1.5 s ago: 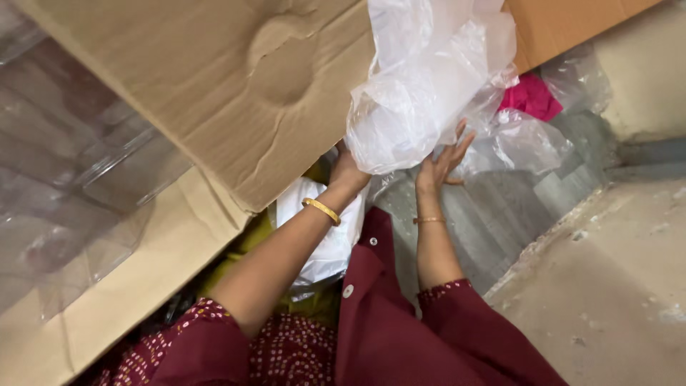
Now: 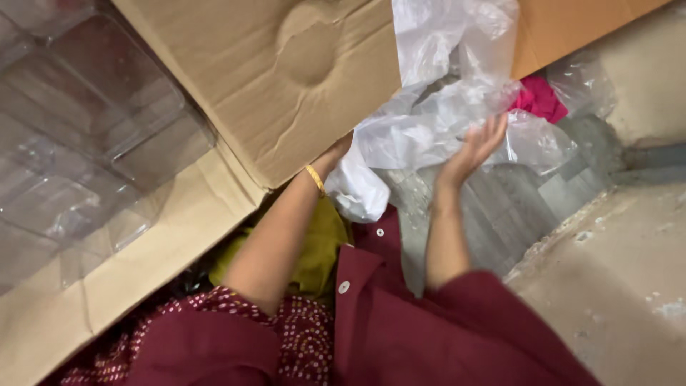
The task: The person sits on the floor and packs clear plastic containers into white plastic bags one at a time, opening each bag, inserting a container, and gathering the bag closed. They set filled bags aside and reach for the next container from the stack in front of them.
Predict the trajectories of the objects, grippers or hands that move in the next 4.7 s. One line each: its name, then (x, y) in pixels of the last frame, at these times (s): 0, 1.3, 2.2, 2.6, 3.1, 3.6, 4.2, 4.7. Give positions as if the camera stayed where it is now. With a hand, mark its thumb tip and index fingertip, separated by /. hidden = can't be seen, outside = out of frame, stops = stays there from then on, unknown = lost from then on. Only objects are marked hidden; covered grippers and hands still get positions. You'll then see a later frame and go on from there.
bunch of white plastic bags: (357, 191) outside outside outside outside outside outside outside
left hand: (349, 124)/(342, 113) outside/(1, 351) outside outside outside outside outside (36, 366)/(36, 346)
right hand: (468, 126)/(502, 113) (27, 354)/(10, 340) (9, 329)/(2, 320) (18, 340)/(19, 330) (61, 309)/(76, 316) (17, 260)/outside (22, 325)/outside (144, 307)/(114, 293)

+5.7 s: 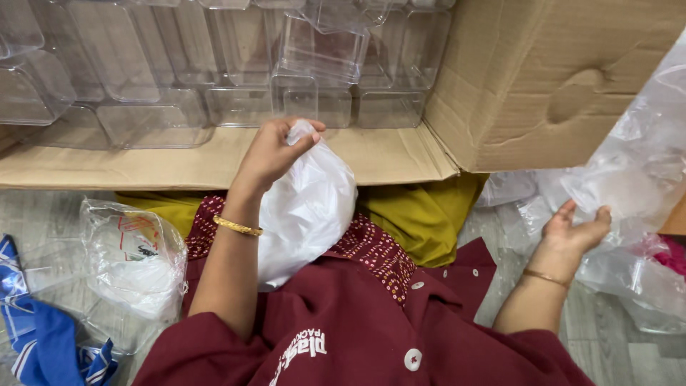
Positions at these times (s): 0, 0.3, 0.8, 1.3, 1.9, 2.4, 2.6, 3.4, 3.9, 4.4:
bunch of white plastic bags: (305, 204) (310, 199) (315, 195) (314, 190) (295, 193) (284, 190) (283, 202) (284, 238) (322, 239) (301, 198)
clear plastic container: (322, 48) (322, 48) (322, 48) (322, 48) (322, 48) (310, 54) (313, 104) (322, 167) (310, 172) (641, 173)
white plastic bag: hidden hidden hidden hidden (300, 117) (296, 104) (326, 65) (324, 157) (286, 172) (640, 167)
left hand: (316, 136)/(319, 128) (316, 118)/(323, 125) (331, 121)/(337, 114) (317, 111)/(322, 109) (267, 78)/(273, 95) (265, 92)/(261, 93) (266, 103)/(257, 89) (295, 166)/(300, 171) (325, 143)/(338, 140) (290, 113)/(306, 119)
right hand: (614, 207)/(604, 206) (555, 168)/(603, 168) (348, 132)/(348, 128) (344, 107)/(336, 104) (340, 89)/(336, 107) (324, 106)/(319, 82) (328, 125)/(338, 88) (348, 137)/(339, 139) (334, 211)/(350, 137) (652, 180)/(636, 178)

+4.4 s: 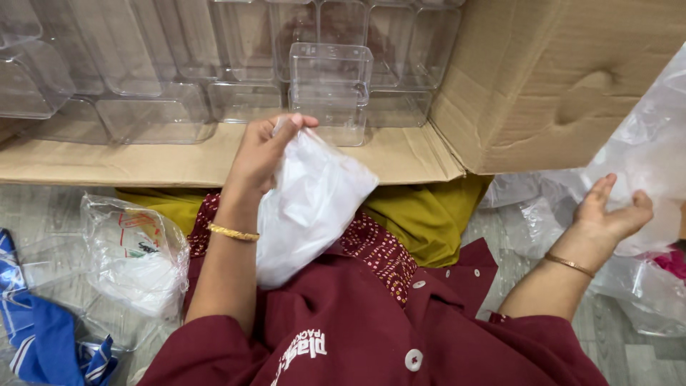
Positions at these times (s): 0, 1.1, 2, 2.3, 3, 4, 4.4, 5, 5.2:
bunch of white plastic bags: (309, 202) (314, 202) (319, 199) (318, 215) (303, 228) (321, 206) (310, 194) (322, 193) (316, 193)
clear plastic container: (646, 182) (633, 192) stops
white plastic bag: (646, 177) (633, 182) stops
clear plastic container: (330, 73) (330, 73) (337, 71) (303, 68) (301, 152) hidden hidden hidden hidden
white plastic bag: hidden hidden (317, 127) (321, 122) (292, 147) (669, 102) hidden hidden hidden
clear plastic container: (332, 122) (332, 122) (332, 122) (332, 122) (332, 122) (332, 122) (332, 122) (342, 98) (323, 102)
left hand: (301, 116)/(316, 123) (308, 115)/(311, 123) (299, 102)/(301, 102) (263, 85)/(262, 68) (288, 168)/(294, 159) (310, 126)/(323, 131) (296, 131)/(297, 124) (305, 113)/(311, 99) (296, 126)/(302, 118)
right hand: (658, 190)/(641, 187) (336, 121)/(335, 115) (312, 62)/(293, 41) (341, 66)/(319, 38) (328, 141)/(316, 130) (683, 86)/(678, 94) (349, 113)/(365, 79) (352, 136)/(364, 103) (346, 142)/(352, 102)

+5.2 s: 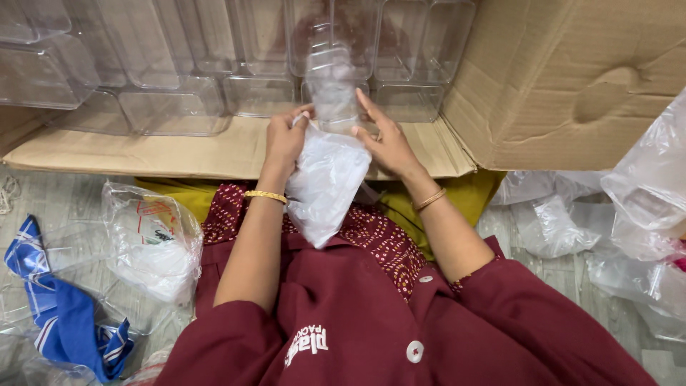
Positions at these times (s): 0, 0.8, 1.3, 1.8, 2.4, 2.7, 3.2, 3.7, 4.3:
bunch of white plastic bags: (325, 182) (327, 184) (324, 188) (324, 188) (328, 184) (322, 194) (326, 189) (335, 210) (315, 195)
clear plastic container: (332, 88) (342, 79) (342, 79) (342, 79) (340, 73) (351, 109) (351, 114) (321, 130) (642, 186)
white plastic bag: hidden hidden hidden (337, 145) (347, 108) (359, 130) (349, 103) (312, 127) (634, 189)
left hand: (306, 115)/(312, 108) (317, 107)/(333, 102) (320, 113)/(326, 113) (308, 107)/(317, 120) (318, 60)/(314, 54) (317, 78)/(317, 64) (321, 110)/(330, 111) (346, 143)/(348, 130) (316, 132)/(315, 123)
right hand: (355, 131)/(362, 91) (344, 130)/(342, 123) (349, 128)/(347, 128) (357, 119)/(354, 128) (370, 73)/(357, 41) (375, 80)/(376, 77) (397, 80)/(378, 82) (373, 123)/(349, 97) (635, 222)/(626, 203)

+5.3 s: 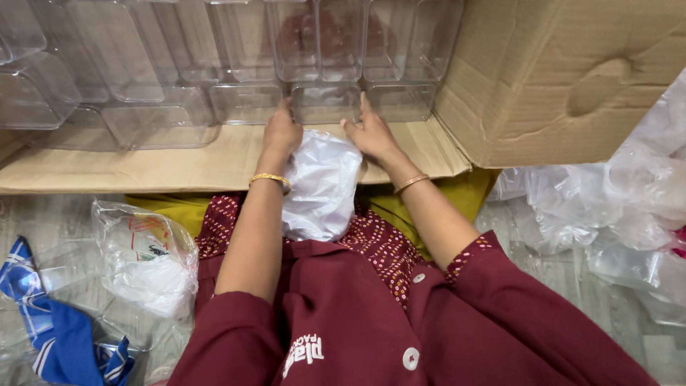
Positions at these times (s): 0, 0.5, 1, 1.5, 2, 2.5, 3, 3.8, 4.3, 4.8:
bunch of white plastic bags: (319, 184) (297, 187) (303, 176) (297, 174) (298, 180) (296, 183) (295, 187) (296, 192) (284, 191) (283, 189)
clear plastic container: (325, 104) (288, 111) (293, 79) (263, 73) (260, 78) (252, 84) (250, 97) (286, 102) stops
clear plastic container: (341, 40) (341, 40) (341, 40) (341, 40) (332, 29) (334, 36) (349, 76) (382, 72) (243, 111) (239, 104)
clear plastic container: hidden hidden hidden hidden hidden (336, 104) (339, 127) (327, 125) (327, 125) (346, 130)
left hand: (292, 124)/(288, 98) (283, 122)/(268, 85) (293, 98)/(274, 57) (265, 87)/(244, 62) (260, 89)/(244, 70) (268, 98)/(251, 83) (269, 105)/(248, 94) (274, 118)/(276, 113) (271, 124)/(237, 82) (222, 111)/(209, 99)
right hand: (347, 123)/(364, 95) (345, 133)/(330, 120) (340, 87)/(353, 72) (330, 76)/(346, 65) (320, 85)/(340, 55) (316, 110)/(347, 107) (349, 126)/(391, 87) (410, 51)/outside (252, 125)/(247, 69) (365, 156)/(334, 94)

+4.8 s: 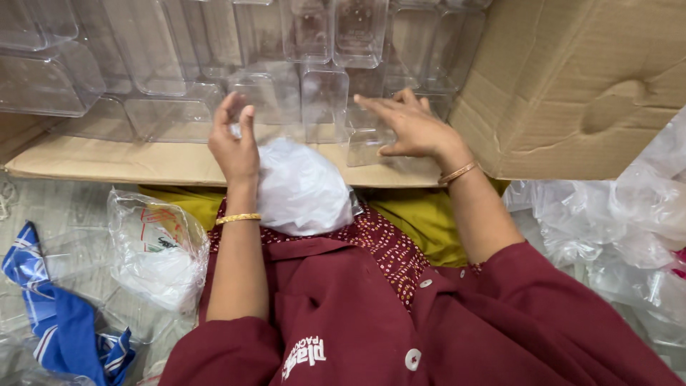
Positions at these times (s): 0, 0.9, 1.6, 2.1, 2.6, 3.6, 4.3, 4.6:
clear plastic container: (370, 133) (377, 114) stops
clear plastic container: (427, 105) (422, 111) (420, 117) (434, 90) (328, 128) stops
clear plastic container: hidden hidden hidden hidden hidden (428, 107) (446, 126) (410, 99)
left hand: (249, 107)/(236, 95) (255, 129)/(257, 111) stops
right hand: (382, 159)/(357, 98) (437, 110)/(448, 98) (414, 131)/(447, 104) (438, 101)/(472, 63) (432, 79)/(441, 60) (416, 105)/(432, 98) (441, 118)/(502, 79) (411, 123)/(439, 68)

